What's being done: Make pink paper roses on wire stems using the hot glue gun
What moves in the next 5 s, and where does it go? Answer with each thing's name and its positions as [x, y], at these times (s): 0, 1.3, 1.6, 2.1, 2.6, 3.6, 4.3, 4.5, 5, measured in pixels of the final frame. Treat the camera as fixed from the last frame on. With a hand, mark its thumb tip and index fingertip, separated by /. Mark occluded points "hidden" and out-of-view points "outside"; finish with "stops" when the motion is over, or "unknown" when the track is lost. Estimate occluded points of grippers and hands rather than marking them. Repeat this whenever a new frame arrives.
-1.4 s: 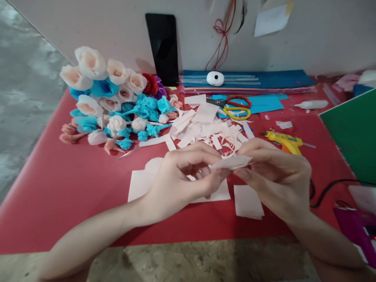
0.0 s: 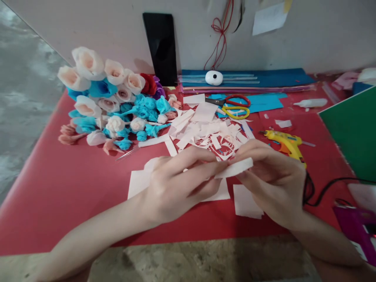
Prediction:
pink paper bud on wire stem: [235, 168] [235, 160] [238, 157] [236, 159] [234, 160] [235, 158] [235, 159] stops
left hand: [212, 170]/[221, 168] [215, 165]/[225, 167] [213, 168]/[229, 171] [220, 165]/[224, 169] [221, 163]/[220, 168] [226, 168]/[225, 168] [220, 167]/[221, 171] [218, 167]/[223, 170] [223, 171]/[227, 176]
right hand: [233, 169]/[234, 168] [231, 167]/[237, 170] [235, 162]/[243, 167] [236, 167]/[243, 172] [230, 169]/[244, 173] stops

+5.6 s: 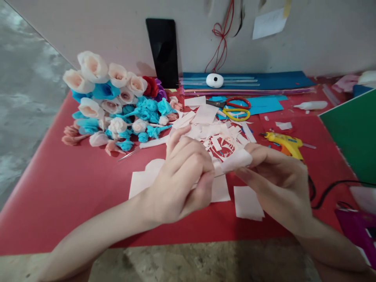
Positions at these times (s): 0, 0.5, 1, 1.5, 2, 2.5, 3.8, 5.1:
pink paper bud on wire stem: [234, 162] [236, 162] [236, 148] [233, 156] [232, 158] [230, 158] [238, 174] [241, 166]
left hand: [206, 170]/[210, 186] [211, 151]/[210, 167] [191, 130]/[188, 133] [221, 168]/[232, 176] [224, 170]/[223, 169] [218, 170]/[219, 173] [221, 182]/[228, 179] [221, 177]/[230, 175]
right hand: [234, 168]/[247, 176] [236, 171]/[242, 172] [239, 153]/[242, 155] [236, 163]/[244, 167] [231, 164]/[245, 172] [231, 167]/[240, 173] [231, 174]/[237, 176] [230, 170]/[236, 173]

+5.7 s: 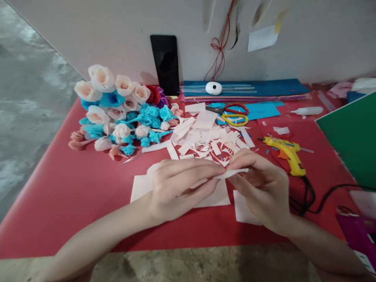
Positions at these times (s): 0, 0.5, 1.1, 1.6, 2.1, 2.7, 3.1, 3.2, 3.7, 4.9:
pink paper bud on wire stem: [233, 173] [231, 172] [235, 174] [234, 171] [235, 172] [235, 171] [235, 169] [236, 170] [238, 168] [224, 161]
left hand: [216, 177]/[222, 174] [213, 177]/[222, 175] [222, 180]/[226, 182] [223, 179]/[227, 180] [223, 178]/[226, 181] [222, 177]/[228, 181] [221, 181]/[227, 179] [220, 182]/[228, 177] [219, 178]/[224, 178] [217, 171]/[226, 171]
right hand: [226, 172]/[229, 174] [225, 172]/[228, 174] [227, 179]/[230, 175] [226, 178]/[231, 176] [227, 180]/[230, 176] [226, 177]/[229, 174] [225, 175]/[230, 176] [225, 173]/[230, 175] [225, 171]/[229, 172] [220, 175]/[227, 183]

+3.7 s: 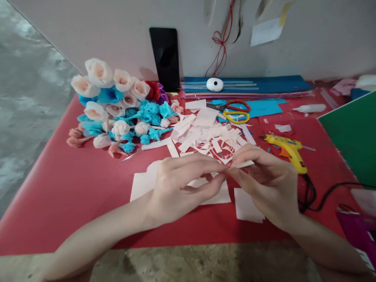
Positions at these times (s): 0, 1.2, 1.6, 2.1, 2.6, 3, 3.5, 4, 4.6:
pink paper bud on wire stem: [241, 165] [227, 158] [222, 163] [216, 161] [225, 161] [227, 161] [233, 174] [230, 184] [240, 163]
left hand: [221, 176]/[226, 176] [219, 168]/[228, 169] [223, 172]/[223, 175] [219, 168]/[217, 174] [221, 171]/[224, 169] [220, 169]/[225, 171] [224, 180]/[227, 183] [217, 190]/[220, 195] [225, 175]/[237, 168]
right hand: [227, 168]/[231, 170] [222, 173]/[229, 181] [220, 178]/[228, 184] [221, 175]/[221, 178] [221, 177]/[224, 179] [220, 180]/[222, 178] [231, 180]/[233, 183] [230, 189]/[229, 192] [238, 165]/[240, 167]

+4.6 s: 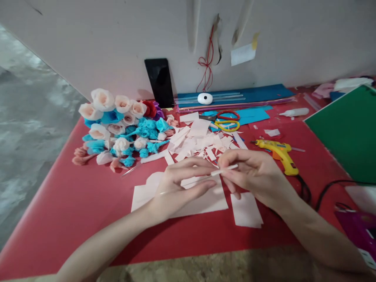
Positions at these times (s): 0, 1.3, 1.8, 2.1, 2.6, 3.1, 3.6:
pink paper bud on wire stem: [223, 170] [211, 172] [209, 169] [211, 174] [215, 175] [221, 186] [214, 172]
yellow hot glue gun: [277, 149] [277, 149] [277, 149] [277, 149] [280, 150] [297, 141] [305, 141]
left hand: [212, 182]/[221, 174] [205, 176]/[209, 177] [201, 172]/[204, 176] [202, 176]/[207, 179] [204, 177]/[209, 180] [211, 187]/[215, 189] [206, 176]/[208, 180]

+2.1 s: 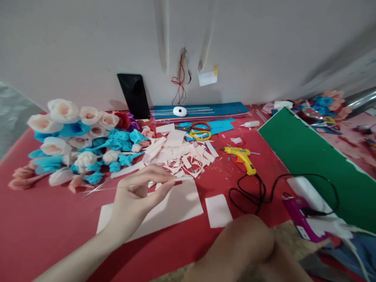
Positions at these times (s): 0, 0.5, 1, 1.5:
pink paper bud on wire stem: [180, 179] [183, 180] [188, 190] [182, 178]
yellow hot glue gun: [241, 154] [241, 154] [252, 147] [251, 147]
left hand: [172, 183]/[175, 184] [174, 183]/[178, 185] [180, 192]/[183, 193] [176, 183]/[177, 186]

